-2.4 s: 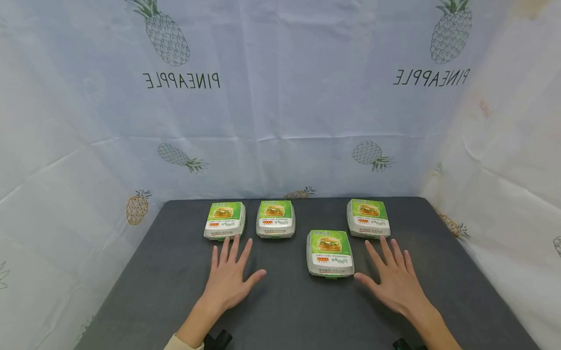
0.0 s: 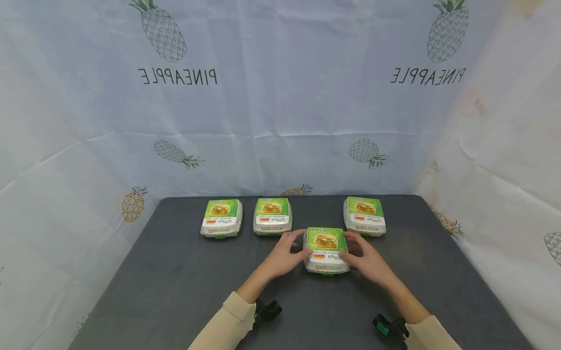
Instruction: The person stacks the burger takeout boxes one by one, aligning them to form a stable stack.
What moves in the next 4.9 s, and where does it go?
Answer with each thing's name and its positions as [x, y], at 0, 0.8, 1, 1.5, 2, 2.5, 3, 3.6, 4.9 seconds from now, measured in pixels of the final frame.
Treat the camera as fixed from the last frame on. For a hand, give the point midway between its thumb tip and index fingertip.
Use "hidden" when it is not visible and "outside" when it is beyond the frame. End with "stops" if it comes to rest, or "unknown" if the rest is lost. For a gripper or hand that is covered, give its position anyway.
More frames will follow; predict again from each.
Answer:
green and white burger box: [326, 250] [324, 251] [319, 252] [306, 257] [297, 267] stops
left hand: [309, 243] [310, 246] [306, 247] [292, 253] [282, 262] stops
right hand: [342, 244] [339, 246] [334, 247] [321, 251] [310, 260] [314, 260] [330, 250] [352, 230] [377, 211]

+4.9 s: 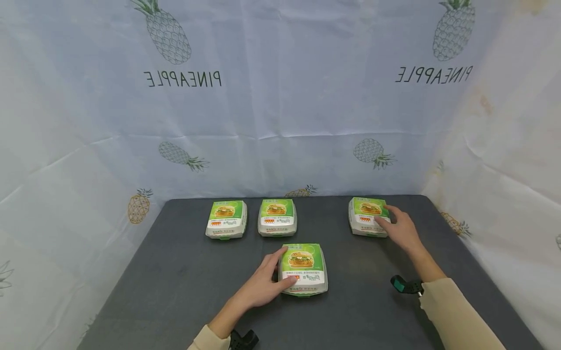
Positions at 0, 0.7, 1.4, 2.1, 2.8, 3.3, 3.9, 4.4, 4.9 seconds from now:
green and white burger box: [302, 269] [302, 269] [302, 270] [303, 270] [304, 270] [305, 270] [308, 282] stops
green and white burger box: [370, 217] [369, 217] [369, 217] [357, 217] [340, 229] [328, 237] [325, 240] [321, 241] [314, 243]
left hand: [291, 265] [291, 265] [291, 264] [291, 264] [291, 264] [291, 264] [290, 257] [305, 250] [299, 244]
right hand: [383, 212] [384, 214] [385, 215] [377, 215] [358, 225] [345, 234] [340, 236] [338, 238] [331, 242]

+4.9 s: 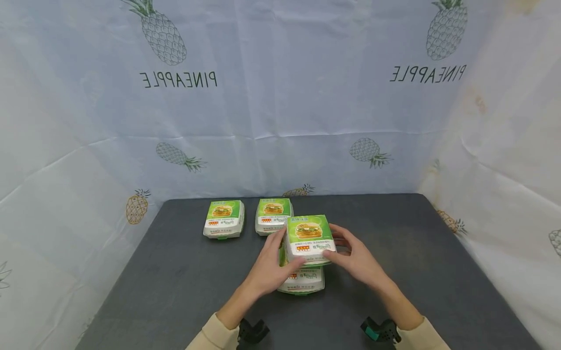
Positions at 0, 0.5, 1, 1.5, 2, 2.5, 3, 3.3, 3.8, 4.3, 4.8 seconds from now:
green and white burger box: [309, 241] [301, 245] [300, 251] stops
green and white burger box: [274, 216] [274, 216] [274, 216] [274, 216] [274, 216] [274, 216] [275, 215] [276, 214] [276, 212] [275, 206] [272, 194]
left hand: [295, 243] [285, 247] [284, 254] [278, 251] [263, 227] [265, 215] [270, 216] [270, 216] [271, 213] [269, 206] [265, 194]
right hand: [327, 241] [319, 246] [318, 252] stops

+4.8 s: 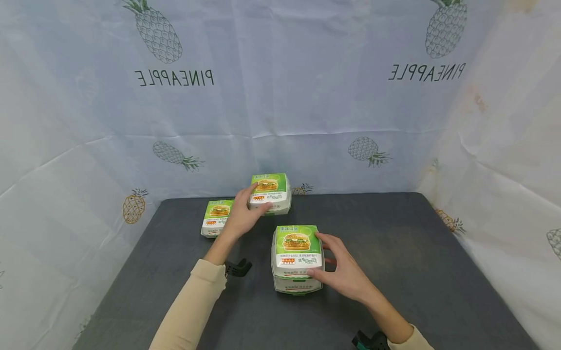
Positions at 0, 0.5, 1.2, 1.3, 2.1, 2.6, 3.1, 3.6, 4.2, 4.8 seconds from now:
green and white burger box: [298, 253] [297, 253] [298, 252] [297, 252] [297, 254] [297, 265] stops
green and white burger box: [270, 193] [271, 189] [275, 189] [276, 192] [283, 214] [284, 222] [287, 225] [293, 226] [297, 230] [298, 231]
left hand: [263, 193] [264, 188] [267, 190] [268, 192] [273, 217] [274, 225] [277, 229] [279, 230] [281, 235] [275, 237]
right hand: [312, 253] [311, 254] [311, 254] [311, 254] [313, 253] [314, 241] [306, 237] [316, 230] [320, 235] [320, 236]

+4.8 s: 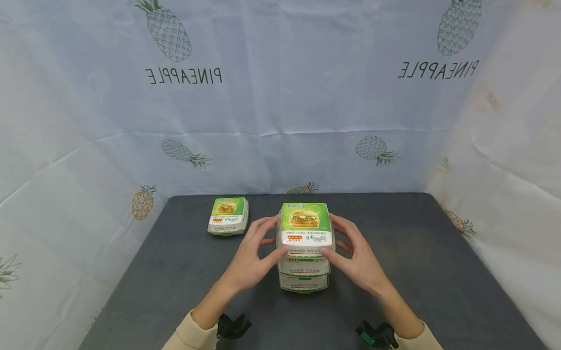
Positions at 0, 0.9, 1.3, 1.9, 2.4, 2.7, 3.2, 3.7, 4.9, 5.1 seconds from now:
green and white burger box: [228, 216] [228, 216] [228, 216] [228, 216] [229, 214] [230, 214] [236, 211] [244, 202] [254, 172] [261, 169]
left hand: [282, 235] [240, 220] [227, 214] [217, 213] [221, 216] [221, 216] [227, 212] [236, 203] [247, 172] [253, 169]

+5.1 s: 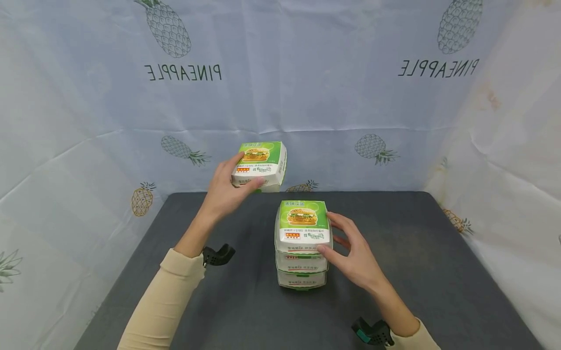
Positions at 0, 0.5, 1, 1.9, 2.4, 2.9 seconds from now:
green and white burger box: [303, 227] [303, 228] [303, 230] [303, 239] stops
green and white burger box: [259, 166] [274, 170] [288, 186] [295, 194] [297, 195] [304, 200]
left hand: [252, 167] [265, 170] [278, 184] [287, 196] [285, 198] [285, 205]
right hand: [323, 233] [323, 232] [325, 233] [319, 205] [323, 200] [331, 201]

